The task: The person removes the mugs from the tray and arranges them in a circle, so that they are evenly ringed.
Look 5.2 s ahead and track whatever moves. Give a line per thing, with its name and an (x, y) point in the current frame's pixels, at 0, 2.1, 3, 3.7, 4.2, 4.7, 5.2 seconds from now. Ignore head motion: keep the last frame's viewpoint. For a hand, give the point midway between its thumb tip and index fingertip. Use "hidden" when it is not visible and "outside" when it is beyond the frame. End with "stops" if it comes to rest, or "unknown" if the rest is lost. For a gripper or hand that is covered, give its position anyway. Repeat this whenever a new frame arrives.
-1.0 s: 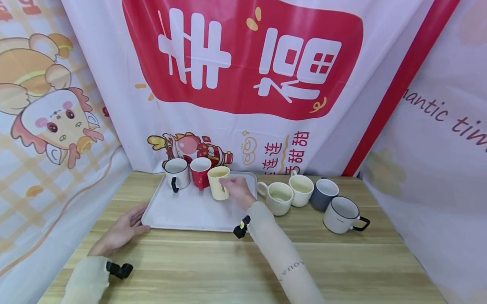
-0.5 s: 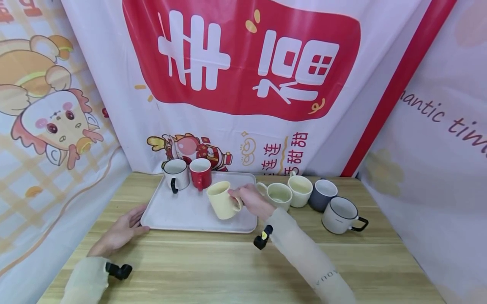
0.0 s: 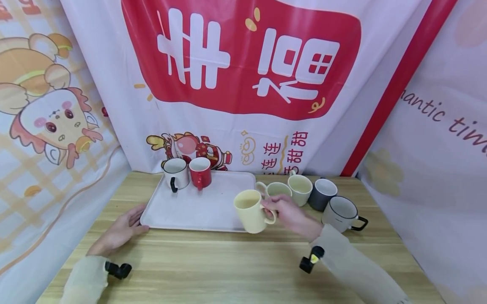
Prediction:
yellow mug: (250, 211) (335, 235) stops
right hand: (260, 206) (350, 243) (332, 207) (248, 190) (211, 188) (200, 185) (193, 184)

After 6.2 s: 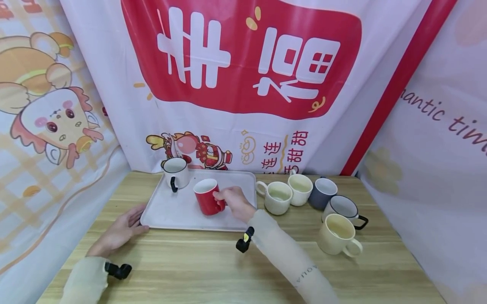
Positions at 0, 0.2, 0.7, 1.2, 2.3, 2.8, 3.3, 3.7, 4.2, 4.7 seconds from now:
red mug: (208, 197) (214, 204) (237, 211) (280, 226) (306, 242) (306, 243) (307, 240) (309, 237) stops
right hand: (211, 196) (217, 199) (247, 207) (289, 224) (315, 253) (314, 256) (312, 255) (310, 254) (311, 250) (316, 242)

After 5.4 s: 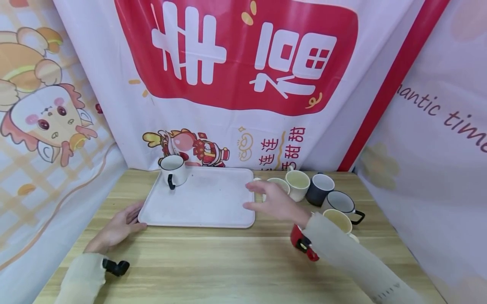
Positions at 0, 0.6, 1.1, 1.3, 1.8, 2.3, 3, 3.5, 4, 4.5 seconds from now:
white mug with black rim and handle: (174, 171) (174, 171) (174, 171) (174, 171) (174, 171) (170, 187) (192, 191) (226, 193) (259, 207) (271, 215)
right hand: (241, 195) (193, 180) (177, 181) (172, 185) (161, 187) (162, 196) (184, 200) (218, 206) (250, 220) (262, 227)

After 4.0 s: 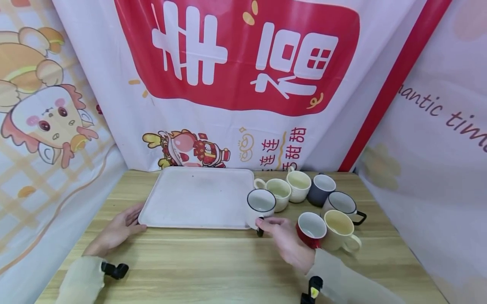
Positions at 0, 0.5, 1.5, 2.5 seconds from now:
white mug with black rim and handle: (260, 209) (273, 216) (282, 219) hidden
right hand: (252, 221) (263, 228) (268, 229) unknown

